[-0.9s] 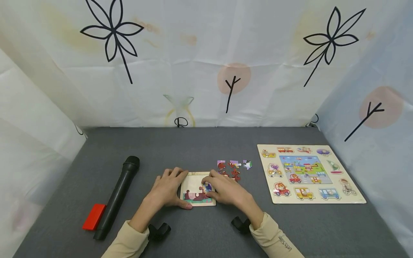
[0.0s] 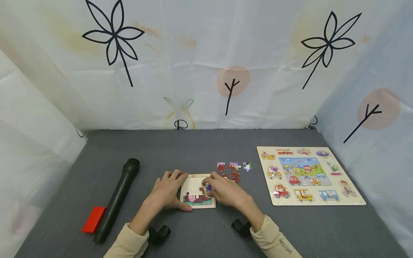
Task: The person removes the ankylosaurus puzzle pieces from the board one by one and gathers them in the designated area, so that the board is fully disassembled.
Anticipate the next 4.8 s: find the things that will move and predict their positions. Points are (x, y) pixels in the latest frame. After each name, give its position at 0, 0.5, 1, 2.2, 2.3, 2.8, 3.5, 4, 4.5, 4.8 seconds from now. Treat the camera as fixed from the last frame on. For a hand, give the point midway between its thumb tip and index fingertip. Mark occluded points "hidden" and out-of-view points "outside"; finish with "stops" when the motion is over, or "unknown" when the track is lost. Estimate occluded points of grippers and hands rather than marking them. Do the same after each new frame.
purple-blue jigsaw edge piece: (207, 189) (219, 180) (234, 176) (250, 177) stops
right hand: (204, 191) (215, 181) (230, 177) (246, 178) (246, 178) (236, 176) (202, 187) (186, 197) (186, 205) (186, 207)

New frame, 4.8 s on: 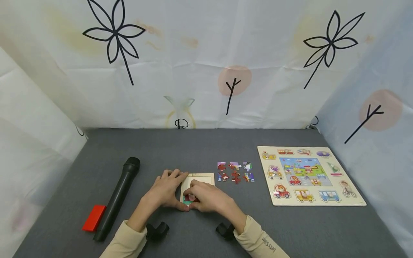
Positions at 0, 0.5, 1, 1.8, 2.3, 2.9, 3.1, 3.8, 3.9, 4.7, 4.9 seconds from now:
teal and pink jigsaw corner piece: (188, 200) (188, 200) (188, 199) (206, 190) (223, 186) stops
right hand: (186, 206) (186, 205) (185, 204) (203, 192) (220, 189) (220, 190) (220, 190) (210, 192) (209, 193) (195, 206) (194, 205)

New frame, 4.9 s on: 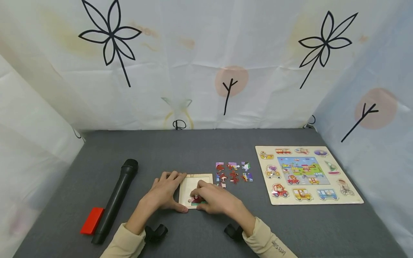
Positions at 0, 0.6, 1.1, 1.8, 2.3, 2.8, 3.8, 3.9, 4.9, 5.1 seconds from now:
dark red jigsaw edge piece: (196, 200) (195, 200) (194, 201) (218, 195) (233, 188) (235, 188) stops
right hand: (193, 206) (193, 205) (193, 204) (215, 197) (230, 189) (232, 190) (233, 190) (232, 190) (203, 203) (203, 205)

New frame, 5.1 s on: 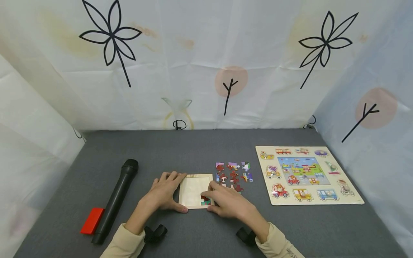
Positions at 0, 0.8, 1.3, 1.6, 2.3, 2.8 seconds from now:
teal and red jigsaw corner piece: (206, 201) (206, 200) (206, 200) (211, 198) (236, 189) hidden
right hand: (203, 205) (202, 204) (203, 202) (207, 200) (234, 190) unknown

